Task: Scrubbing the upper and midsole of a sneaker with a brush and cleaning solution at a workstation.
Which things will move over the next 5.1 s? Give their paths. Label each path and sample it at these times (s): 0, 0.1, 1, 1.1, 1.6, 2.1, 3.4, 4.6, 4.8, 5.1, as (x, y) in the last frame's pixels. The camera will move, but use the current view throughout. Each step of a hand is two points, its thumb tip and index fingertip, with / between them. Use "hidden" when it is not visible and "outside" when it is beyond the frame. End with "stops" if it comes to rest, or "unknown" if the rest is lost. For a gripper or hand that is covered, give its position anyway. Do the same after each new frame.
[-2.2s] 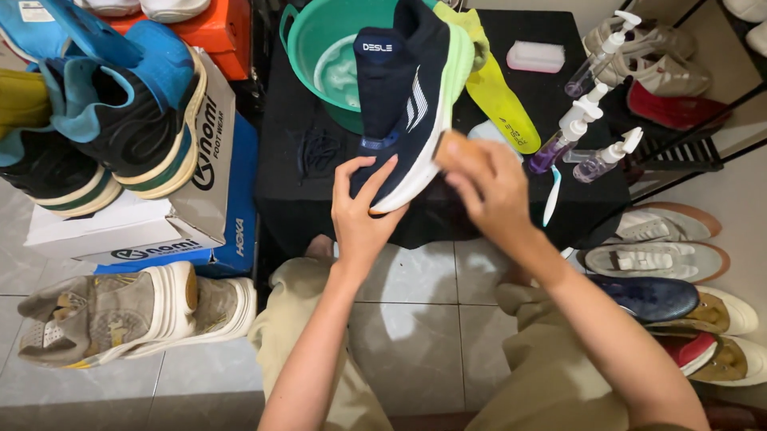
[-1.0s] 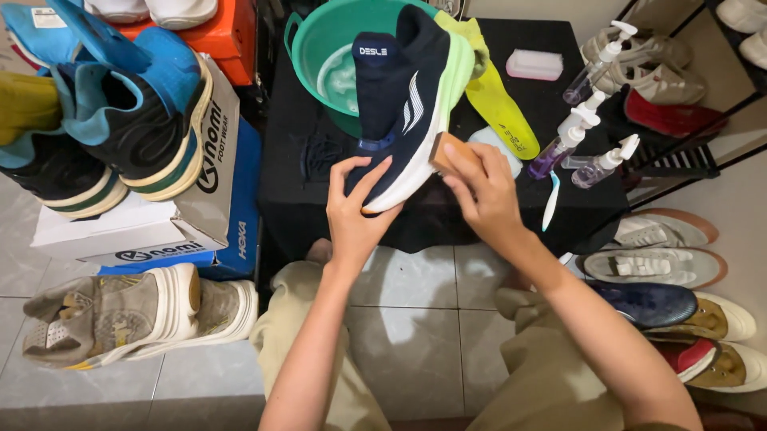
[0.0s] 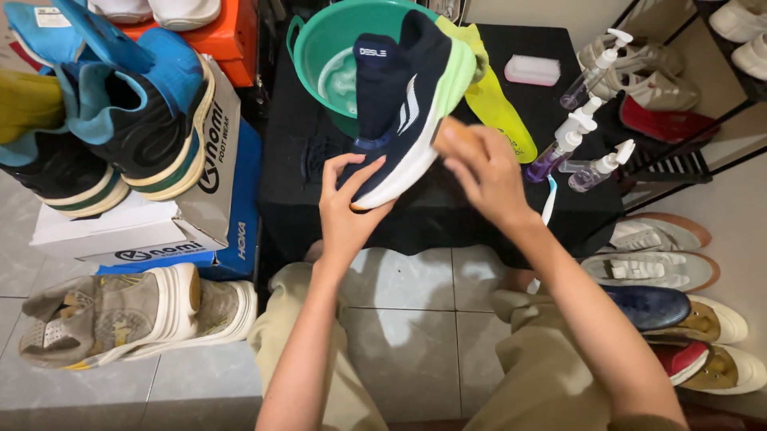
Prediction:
wooden shoe brush: (460, 141) (461, 131) (444, 169) (453, 143) (457, 123) (446, 155) (455, 116) (448, 135) (454, 117) (450, 128)
right hand: (449, 161)/(447, 132) (455, 149)/(453, 122) (434, 188)/(430, 162) (442, 162)/(441, 135) (451, 140)/(450, 115) (435, 176)/(430, 150) (449, 136)/(449, 107) (438, 156)/(433, 124) (444, 137)/(445, 109) (441, 149)/(439, 120)

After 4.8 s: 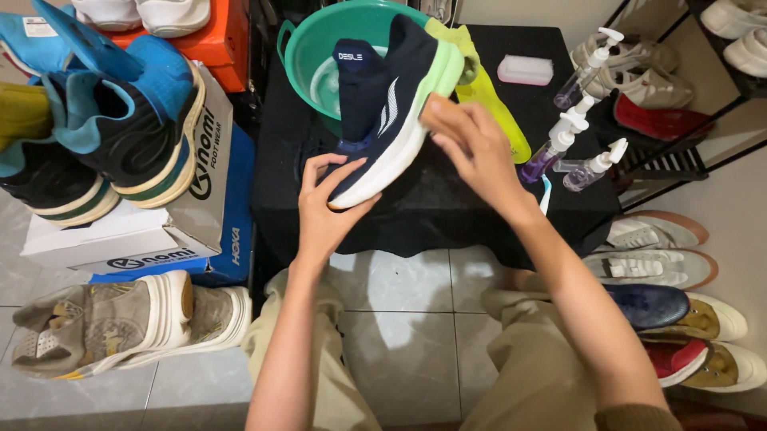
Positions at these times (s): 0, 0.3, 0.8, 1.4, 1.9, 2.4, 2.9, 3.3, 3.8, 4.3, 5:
wooden shoe brush: (445, 117) (442, 129) (454, 106) (450, 132) (457, 102) (457, 118) (464, 92) (465, 85) (454, 106) stops
right hand: (436, 138)/(436, 110) (433, 150)/(430, 121) (444, 127)/(444, 97) (440, 152)/(433, 126) (447, 125)/(448, 95) (450, 143)/(440, 110) (458, 111)/(452, 83) (460, 103)/(455, 71) (444, 133)/(436, 99) (447, 133)/(441, 95) (442, 137)/(437, 99)

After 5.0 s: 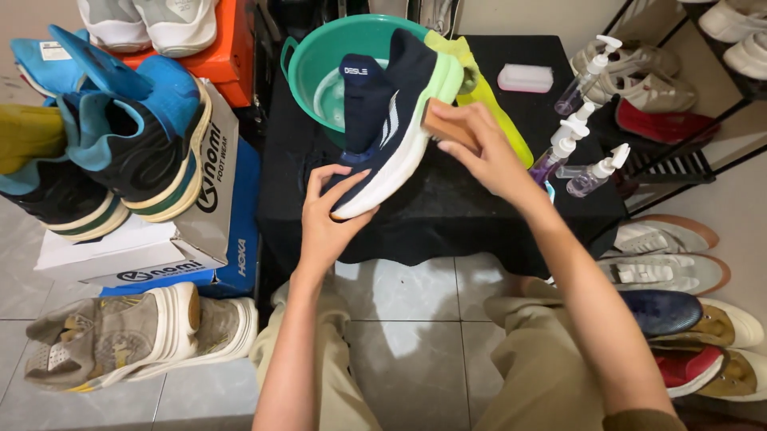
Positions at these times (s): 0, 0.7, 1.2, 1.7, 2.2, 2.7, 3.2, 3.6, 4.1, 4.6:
wooden shoe brush: (449, 123) (451, 121) (439, 143) (444, 135) (441, 132) (430, 165) (438, 143) (437, 151) (432, 151) (449, 102)
right hand: (441, 148)/(435, 111) (441, 146)/(440, 113) (429, 165)/(423, 130) (434, 160)/(432, 124) (431, 155)/(432, 124) (423, 188)/(414, 157) (431, 166)/(430, 138) (428, 171)/(426, 147) (423, 173)/(421, 148) (442, 122)/(444, 92)

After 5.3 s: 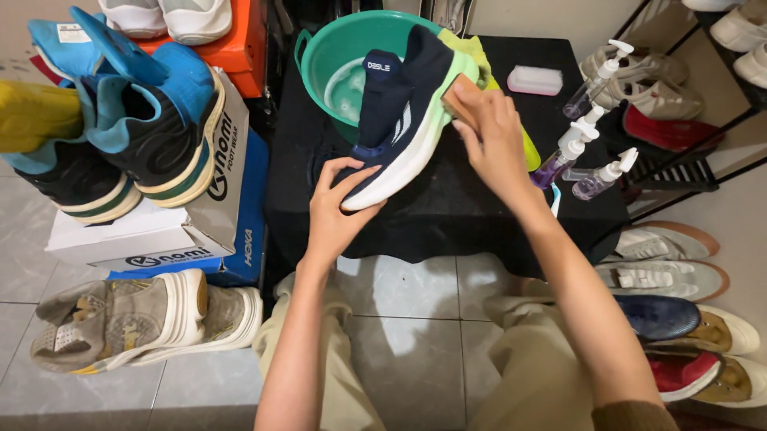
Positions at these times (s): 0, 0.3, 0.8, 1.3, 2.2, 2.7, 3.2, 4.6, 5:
wooden shoe brush: (465, 102) (438, 158) (462, 105) (456, 124) (462, 97) (423, 166) (440, 147) (440, 153) (474, 88)
right hand: (457, 124)/(459, 96) (432, 180)/(427, 154) (453, 124)/(457, 94) (448, 147)/(447, 121) (456, 117)/(463, 88) (417, 189)/(415, 163) (435, 167)/(441, 148) (435, 170)/(434, 144) (469, 109)/(470, 77)

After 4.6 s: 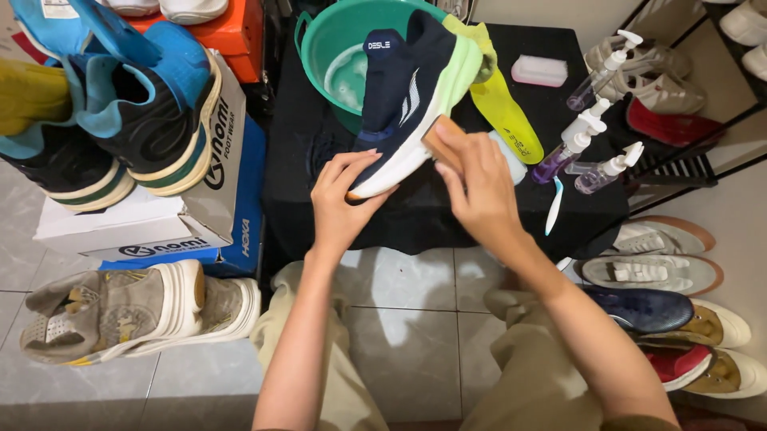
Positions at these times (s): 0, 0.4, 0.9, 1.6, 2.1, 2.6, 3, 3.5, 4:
wooden shoe brush: (447, 144) (482, 76) (449, 161) (471, 106) (466, 135) (458, 110) (447, 158) (475, 86) (458, 145)
right hand: (441, 162)/(441, 134) (476, 98)/(478, 65) (442, 183)/(439, 153) (464, 126)/(464, 99) (456, 156)/(457, 127) (449, 130)/(451, 104) (435, 181)/(431, 151) (465, 107)/(469, 76) (449, 167)/(447, 137)

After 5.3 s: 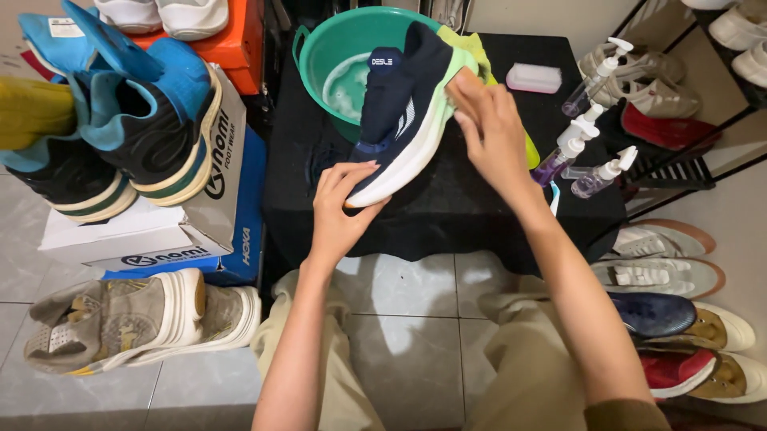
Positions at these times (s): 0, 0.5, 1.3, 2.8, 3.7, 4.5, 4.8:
wooden shoe brush: (467, 93) (437, 162) (447, 141) (469, 92) (461, 91) (453, 106) (449, 101)
right hand: (460, 115)/(462, 90) (432, 184)/(423, 160) (440, 163)/(444, 139) (462, 111)/(466, 80) (454, 110)/(456, 81) (447, 126)/(448, 101) (442, 121)/(441, 101)

